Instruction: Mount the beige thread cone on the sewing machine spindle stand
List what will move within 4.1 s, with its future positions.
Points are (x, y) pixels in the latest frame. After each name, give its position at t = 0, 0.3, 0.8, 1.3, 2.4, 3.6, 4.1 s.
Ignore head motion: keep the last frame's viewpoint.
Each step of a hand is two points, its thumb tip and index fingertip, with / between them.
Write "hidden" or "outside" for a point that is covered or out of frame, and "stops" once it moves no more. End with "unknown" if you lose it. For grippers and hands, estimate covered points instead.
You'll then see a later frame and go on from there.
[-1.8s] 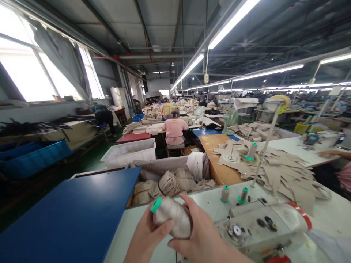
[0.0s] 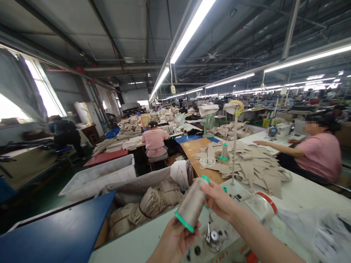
beige thread cone with green core: (193, 204) (196, 200) (191, 199) (193, 202) (199, 205) (219, 170) (226, 153)
left hand: (195, 215)/(194, 218) (185, 211)/(183, 211) (186, 212)/(186, 208) (183, 211)/(195, 217) (183, 222)/(187, 226) unknown
right hand: (201, 185)/(196, 183) (200, 183)/(200, 181) (195, 177)/(195, 179) (199, 183)/(195, 182) (202, 210)/(199, 183) (221, 167)/(225, 159) (229, 143)/(229, 144)

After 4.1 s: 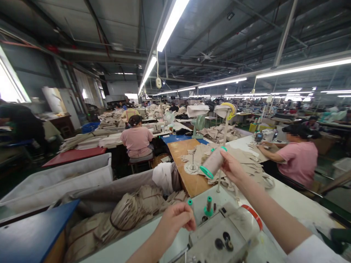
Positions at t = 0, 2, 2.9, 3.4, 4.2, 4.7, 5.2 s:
beige thread cone with green core: (214, 163) (194, 163) stops
left hand: (194, 215)/(193, 220) (199, 219)/(202, 228) (186, 175)/(186, 182) (185, 187)/(184, 197) (210, 162)/(216, 162) (207, 158)/(204, 164) (205, 156)/(201, 158)
right hand: (218, 151)/(218, 152) (192, 162)/(193, 154) (194, 176)/(193, 181) (188, 146)/(191, 150) (212, 168)/(212, 174) (222, 156)/(218, 158) (205, 160)/(200, 165)

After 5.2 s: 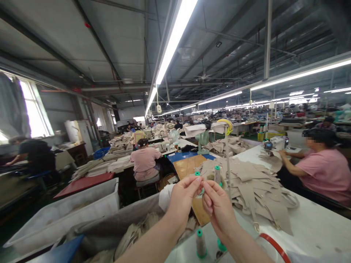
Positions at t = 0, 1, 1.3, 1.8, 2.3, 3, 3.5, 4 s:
left hand: (205, 178)/(203, 180) (204, 183)/(203, 185) (206, 185)/(204, 187) (200, 178)/(200, 183) (197, 178)/(195, 183) (193, 183)/(196, 183) (191, 195)/(194, 201) (197, 196)/(193, 196)
right hand: (205, 182)/(202, 187) (203, 183)/(200, 180) (202, 182)/(202, 184) (207, 166)/(208, 171) (195, 182)/(199, 181) (195, 186)/(196, 190) (193, 190)/(197, 192) (193, 191)/(197, 187)

